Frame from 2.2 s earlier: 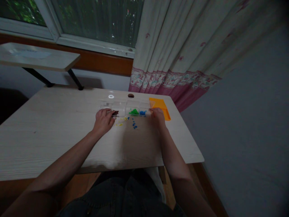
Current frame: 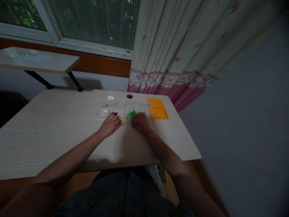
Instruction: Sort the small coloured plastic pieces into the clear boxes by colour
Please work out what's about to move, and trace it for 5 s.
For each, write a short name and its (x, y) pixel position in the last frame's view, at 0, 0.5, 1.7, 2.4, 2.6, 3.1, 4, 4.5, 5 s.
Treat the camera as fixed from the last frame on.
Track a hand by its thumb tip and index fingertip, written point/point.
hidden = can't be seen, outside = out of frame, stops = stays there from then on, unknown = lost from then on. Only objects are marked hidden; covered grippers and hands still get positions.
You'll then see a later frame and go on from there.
small blue plastic piece: hidden hidden hidden hidden hidden (137, 122) (146, 113) hidden hidden
left hand: (122, 125)/(121, 124) (120, 121)/(119, 121) (122, 126)/(120, 125) (102, 109)/(101, 109) (101, 110)/(101, 110) (104, 111)/(103, 111) (122, 126)/(122, 122) (120, 124)/(119, 123) (120, 123)/(119, 123)
right hand: (135, 121)/(131, 121) (135, 121)/(131, 119) (133, 129)/(133, 125) (135, 126)/(134, 125) (135, 126)/(134, 125) (137, 123)/(136, 122) (147, 113)/(146, 112) (148, 114)/(146, 111) (133, 127)/(134, 127)

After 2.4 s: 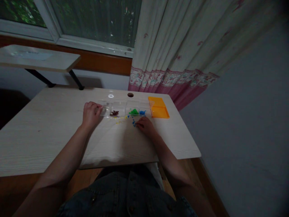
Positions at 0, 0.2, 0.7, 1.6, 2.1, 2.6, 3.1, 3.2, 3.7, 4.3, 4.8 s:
small blue plastic piece: hidden hidden (138, 121) (147, 112) hidden hidden hidden hidden hidden hidden hidden
small blue plastic piece: (134, 125) (134, 125) (134, 125) (134, 125) (134, 125) hidden hidden hidden hidden (141, 117) (147, 112)
left hand: (103, 108)/(102, 108) (102, 109)/(102, 109) (105, 110)/(104, 109) (123, 125)/(123, 120) (121, 122)/(120, 121) (121, 122)/(119, 122) (108, 110)/(106, 110) (105, 109)/(104, 109) (101, 108)/(101, 108) (105, 110)/(104, 110) (117, 119)/(118, 118)
right hand: (136, 125)/(135, 124) (135, 125)/(135, 124) (138, 122)/(137, 121) (148, 112)/(147, 111) (148, 113)/(147, 110) (134, 126)/(134, 125) (134, 126)/(134, 125) (134, 126)/(134, 124) (134, 125)/(133, 125) (140, 117)/(140, 117) (149, 112)/(148, 112)

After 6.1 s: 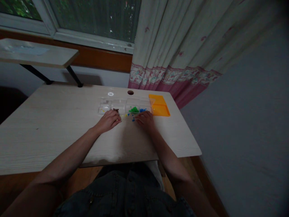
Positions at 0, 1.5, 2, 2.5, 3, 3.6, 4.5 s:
small blue plastic piece: (133, 120) (140, 115) (149, 110) hidden hidden hidden hidden
left hand: (120, 121)/(119, 120) (104, 107)/(103, 107) (114, 115)/(114, 115) (115, 120)/(116, 119) (117, 121)/(117, 121) (116, 122)/(115, 120) (107, 110)/(106, 110)
right hand: (137, 119)/(135, 117) (140, 115)/(139, 116) (151, 110)/(150, 110) (150, 111)/(149, 109) (148, 111)/(147, 110) (148, 111)/(146, 110) (135, 121)/(135, 122)

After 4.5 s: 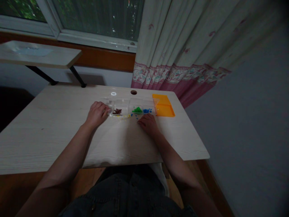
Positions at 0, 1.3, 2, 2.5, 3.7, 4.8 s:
left hand: (110, 111)/(109, 110) (115, 114)/(114, 114) (119, 120)/(119, 118) (121, 120)/(121, 117) (124, 121)/(122, 121) (107, 108)/(106, 109)
right hand: (139, 122)/(138, 123) (153, 110)/(152, 111) (149, 112)/(149, 112) (144, 115)/(143, 115) (138, 119)/(138, 119) (145, 114)/(144, 114)

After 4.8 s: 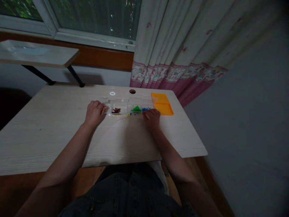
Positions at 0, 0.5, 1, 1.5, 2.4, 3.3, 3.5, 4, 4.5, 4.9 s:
left hand: (106, 108)/(105, 108) (116, 114)/(115, 114) (115, 116)/(116, 115) (115, 116)/(117, 115) (119, 117)/(117, 118) (119, 120)/(120, 118) (120, 119)/(119, 118) (120, 119)/(118, 119) (105, 108)/(103, 109) (105, 109)/(104, 109)
right hand: (144, 113)/(143, 113) (153, 109)/(152, 109) (153, 110)/(152, 109) (147, 111)/(146, 110) (136, 115)/(136, 116) stops

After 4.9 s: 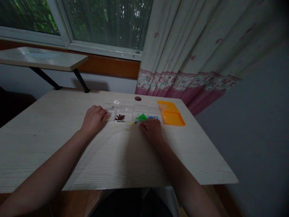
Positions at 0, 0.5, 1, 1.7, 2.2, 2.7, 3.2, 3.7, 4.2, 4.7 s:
small blue plastic piece: (135, 122) (135, 122) (135, 122) (135, 122) hidden hidden hidden hidden (157, 116) hidden
small yellow plastic piece: hidden hidden hidden hidden hidden (115, 117) (108, 116) hidden hidden hidden
left hand: (108, 115)/(106, 115) (119, 121)/(119, 121) (121, 125)/(125, 122) (124, 128)/(126, 125) (124, 127)/(122, 126) (116, 117)/(115, 116) (108, 113)/(108, 112) (111, 115)/(112, 114) (119, 121)/(120, 119) (122, 124)/(123, 122)
right hand: (142, 124)/(141, 125) (160, 115)/(158, 115) (161, 116)/(159, 116) (140, 123)/(139, 122) (139, 125)/(137, 123) (139, 125)/(139, 125) (140, 124)/(140, 124) (144, 120)/(143, 120) (159, 115)/(158, 115) (156, 116)/(155, 115)

